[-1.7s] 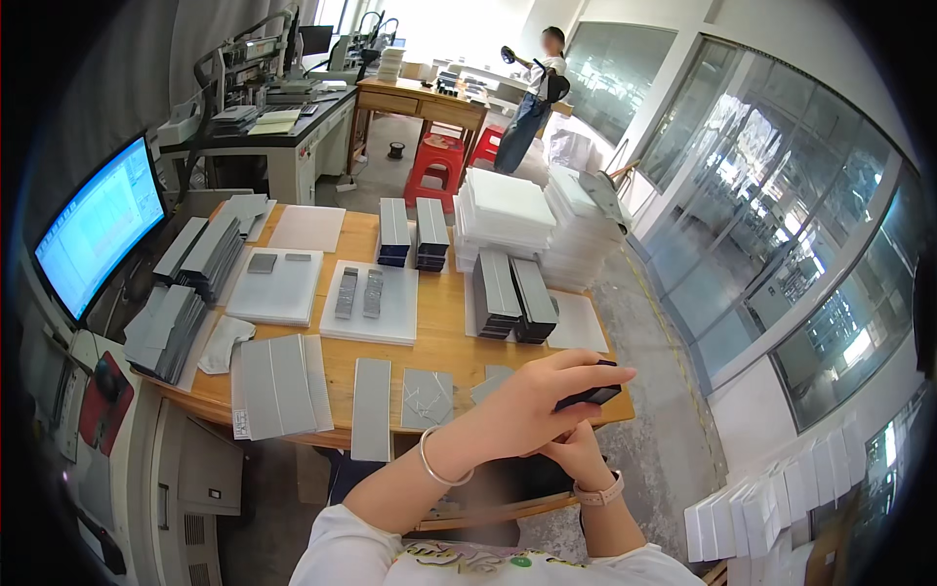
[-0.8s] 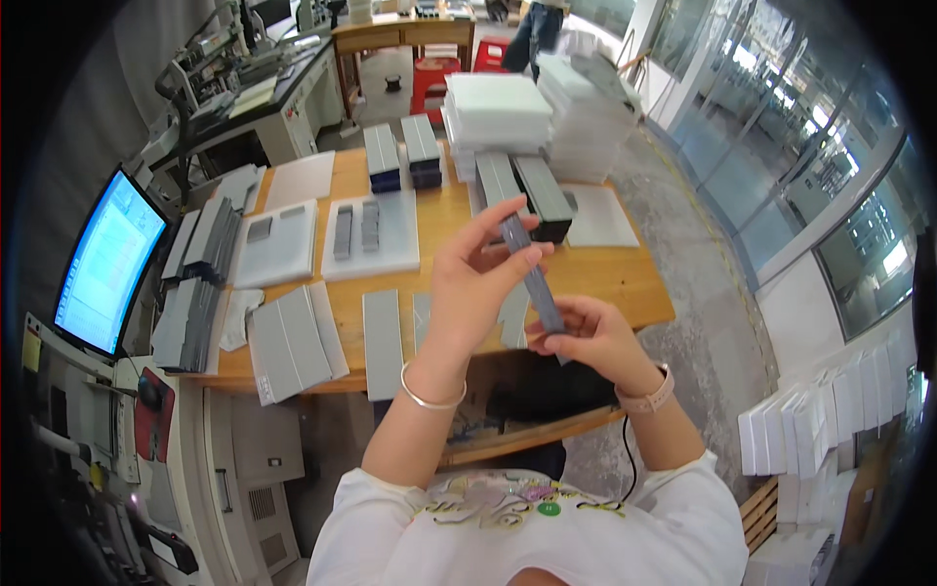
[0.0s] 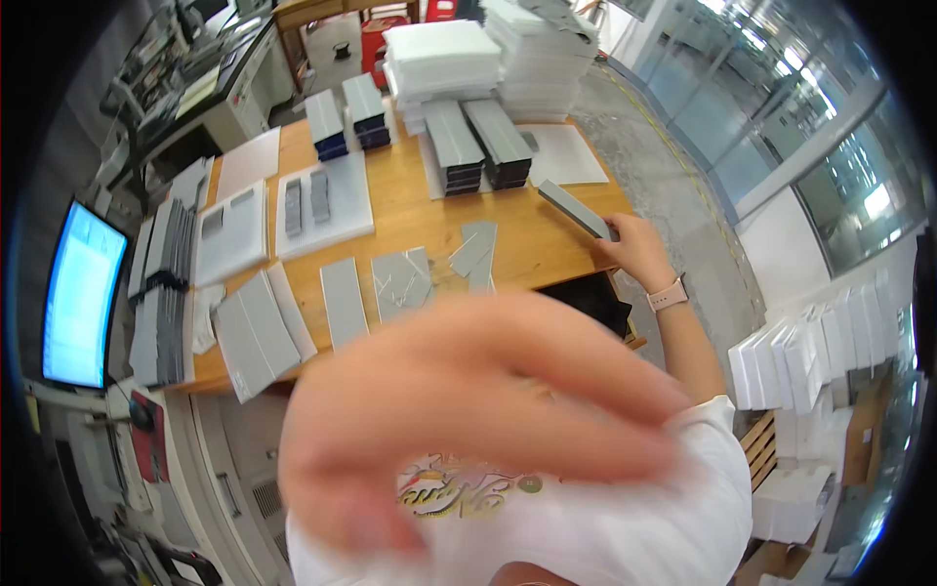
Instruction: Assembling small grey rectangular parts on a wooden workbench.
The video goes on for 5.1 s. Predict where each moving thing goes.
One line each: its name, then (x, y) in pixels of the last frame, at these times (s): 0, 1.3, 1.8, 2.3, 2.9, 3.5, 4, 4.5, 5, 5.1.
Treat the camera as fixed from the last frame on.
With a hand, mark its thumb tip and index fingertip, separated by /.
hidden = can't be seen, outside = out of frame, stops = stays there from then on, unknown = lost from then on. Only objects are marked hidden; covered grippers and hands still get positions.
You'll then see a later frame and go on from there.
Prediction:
stack of grey rectangular pieces: (344, 302) (344, 302) (344, 302) (344, 302) (344, 302) (344, 302) (349, 316) (324, 269) (332, 260) (325, 256)
left hand: (395, 461)/(604, 430) outside outside outside outside (342, 388)/(352, 388) (347, 349)/(360, 339) (328, 315)/(324, 311) (343, 286)/(308, 243) (339, 284)/(308, 242)
right hand: (596, 240)/(602, 228) (612, 258)/(613, 244) (601, 248)/(605, 230) (598, 245)/(604, 227) (573, 237)/(576, 209) (386, 348)/(374, 350) (379, 365)/(374, 351) (358, 300)/(352, 276) (359, 278)/(350, 261) (354, 279)/(344, 260)

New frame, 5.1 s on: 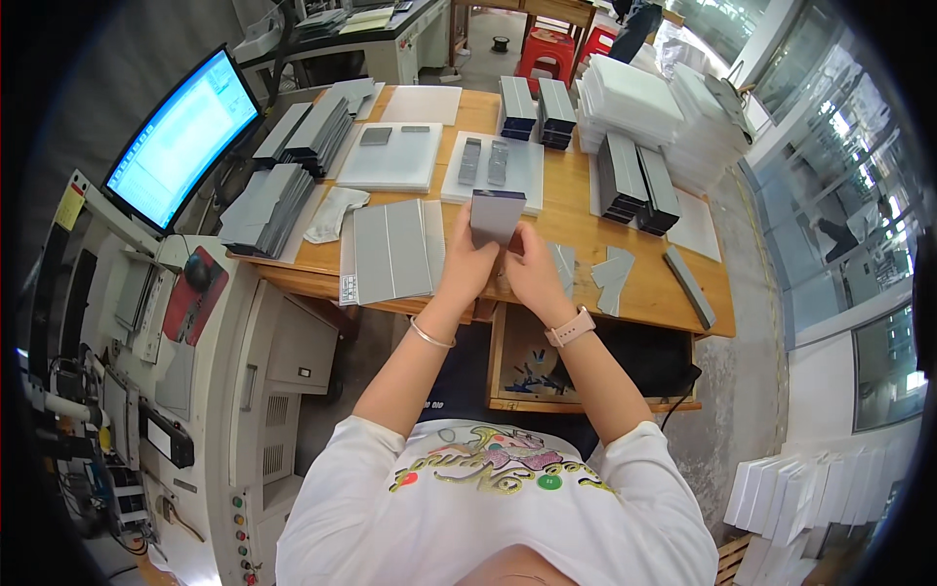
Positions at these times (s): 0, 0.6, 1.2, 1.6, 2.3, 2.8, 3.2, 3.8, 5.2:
stack of grey rectangular pieces: (495, 217) (506, 212) (525, 235) (507, 305) (492, 297) (490, 294) (504, 292) (505, 281) (561, 220)
thin stack of grey strips: hidden hidden hidden hidden hidden hidden (470, 288) (462, 283) (508, 274)
left hand: (494, 246)/(481, 198) (496, 244)/(487, 200) (496, 283)/(494, 236) (497, 352)/(496, 332) (489, 345)/(486, 324) (485, 346)/(483, 320) (484, 340)/(484, 316) (476, 342)/(473, 314) (478, 297)/(470, 251)
right hand: (506, 248)/(503, 229) (476, 256)/(509, 213) (504, 292)/(516, 240) (505, 355)/(500, 319) (498, 340)/(496, 322) (498, 347)/(499, 330) (503, 342)/(503, 325) (504, 325)/(502, 311) (584, 194)/(577, 185)

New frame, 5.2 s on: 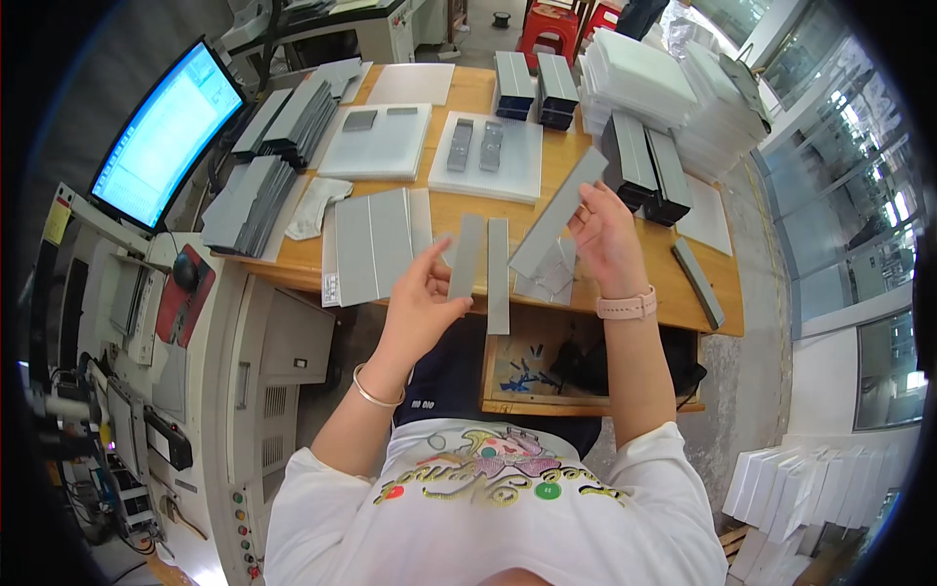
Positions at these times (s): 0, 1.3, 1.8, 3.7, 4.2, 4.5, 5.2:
stack of grey rectangular pieces: (558, 214) (614, 250) (477, 291) (478, 291) (471, 298) (470, 299) (458, 297)
thin stack of grey strips: (498, 275) (498, 275) (484, 308) hidden hidden hidden hidden
broken grey strip piece: (467, 256) (446, 254) stops
left hand: (466, 301)/(457, 249) (465, 342)/(455, 329) (476, 331)/(478, 318) (445, 322)/(463, 297) (452, 319)/(456, 299) (453, 318)/(457, 297) (442, 315)/(451, 297)
right hand: (585, 186)/(576, 175) (619, 223)/(610, 207) (484, 283)/(469, 269) (472, 291)/(457, 288) (465, 299)/(450, 299) (466, 298)/(449, 296) (487, 277)/(465, 270)

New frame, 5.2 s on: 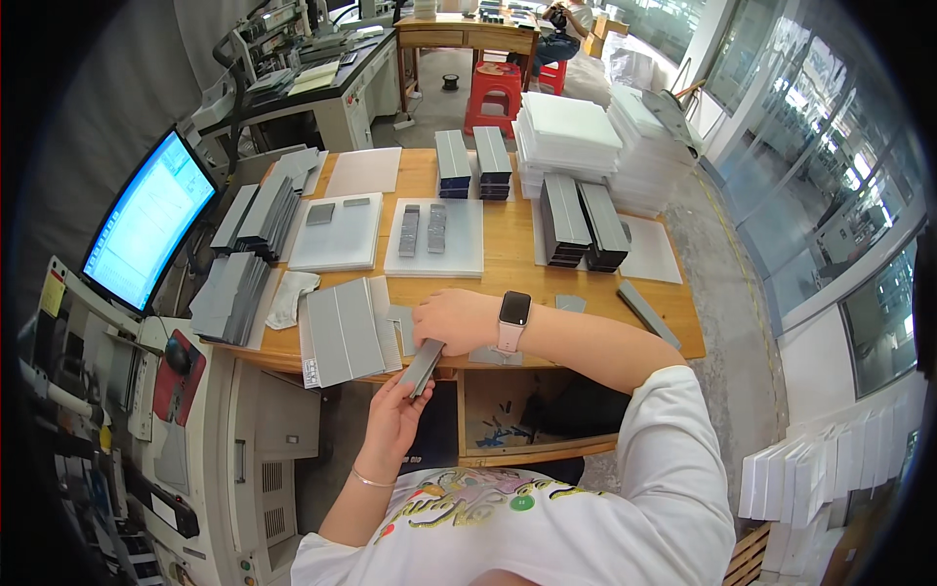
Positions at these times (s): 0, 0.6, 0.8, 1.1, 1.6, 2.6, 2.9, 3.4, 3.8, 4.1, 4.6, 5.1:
stack of grey rectangular pieces: (423, 366) (425, 370) (428, 368) (449, 371) (491, 329) (439, 265) (436, 269) (434, 267) (434, 271) (435, 267) (433, 257) (433, 268)
left hand: (411, 383)/(417, 367) (412, 387)/(419, 370) (412, 383)/(421, 368) (425, 383)/(439, 370) (428, 336)/(455, 329) (452, 268)/(445, 211) (448, 275)/(458, 231) (444, 274)/(450, 230) (442, 274)/(451, 233) (442, 267)/(451, 226) (445, 266)/(440, 200) (443, 284)/(445, 220)
right hand: (446, 345)/(426, 342) (448, 353)/(432, 347) (458, 354)/(440, 347) (481, 367)/(470, 351) (501, 345)/(492, 327) (436, 298)/(428, 274) (437, 297)/(429, 274) (433, 299)/(429, 278) (431, 302)/(428, 281) (433, 298)/(431, 277) (433, 295)/(429, 277) (432, 304)/(431, 283)

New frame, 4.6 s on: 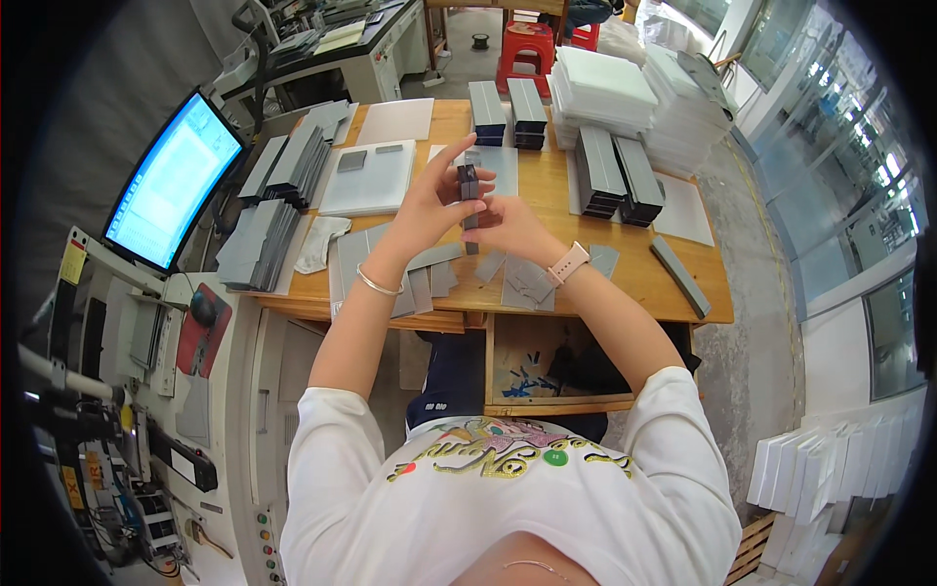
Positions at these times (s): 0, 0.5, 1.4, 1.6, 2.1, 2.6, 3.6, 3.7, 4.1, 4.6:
stack of grey rectangular pieces: (468, 199) (468, 211) (470, 231) (500, 243) (585, 268) (611, 255) (603, 345) (604, 345) (657, 279) (676, 274)
left hand: (480, 207)/(476, 142) (478, 225)/(481, 162) (449, 228)/(388, 137) (496, 239)/(434, 144) (593, 277)/(564, 202) (593, 307)/(579, 256) (587, 363)/(605, 344) (587, 359)/(605, 344) (580, 324)/(604, 349) (568, 345)/(597, 356)
right hand: (467, 238)/(463, 220) (465, 247)/(464, 227) (499, 284)/(500, 233) (516, 290)/(518, 250) (590, 306)/(584, 281) (600, 279)/(595, 258) (626, 350)/(619, 343) (627, 351)/(624, 345) (675, 301)/(680, 285) (684, 272)/(698, 263)

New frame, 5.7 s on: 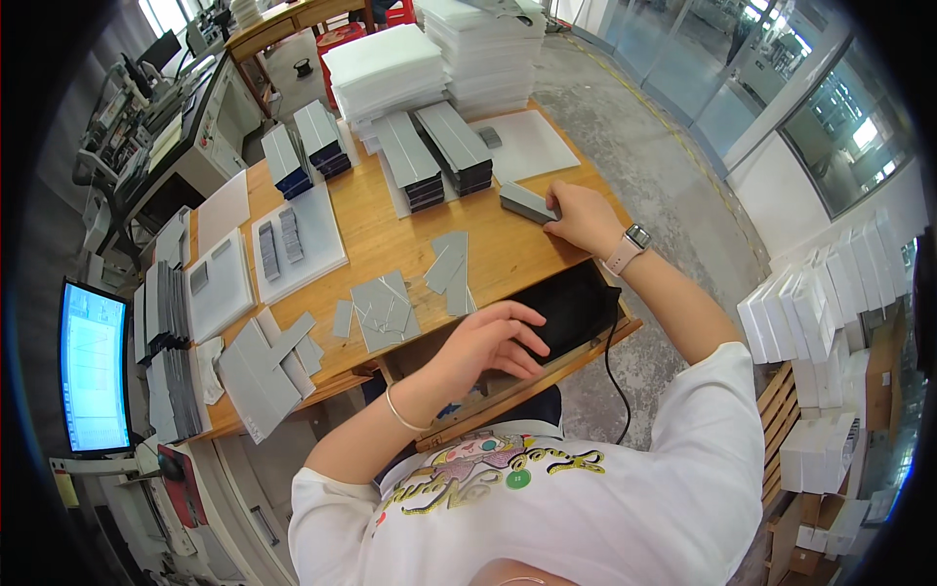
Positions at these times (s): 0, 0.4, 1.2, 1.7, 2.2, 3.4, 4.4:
narrow stack of grey strips: (536, 209) (547, 217) (553, 219) (559, 219) (549, 222) stops
stack of grey rectangular pieces: (536, 201) (542, 212) (550, 214) (556, 214) (546, 214) stops
left hand: (517, 322)/(537, 320) (532, 216)/(550, 185) (524, 212)/(536, 205) (526, 209)/(536, 177) (508, 206)/(493, 187) outside outside
right hand: (551, 225)/(557, 204) (553, 224)/(558, 201) (569, 232)/(574, 211) (580, 225)/(587, 188) (624, 206)/(614, 194) (612, 225)/(613, 202) (306, 339)/(295, 326)

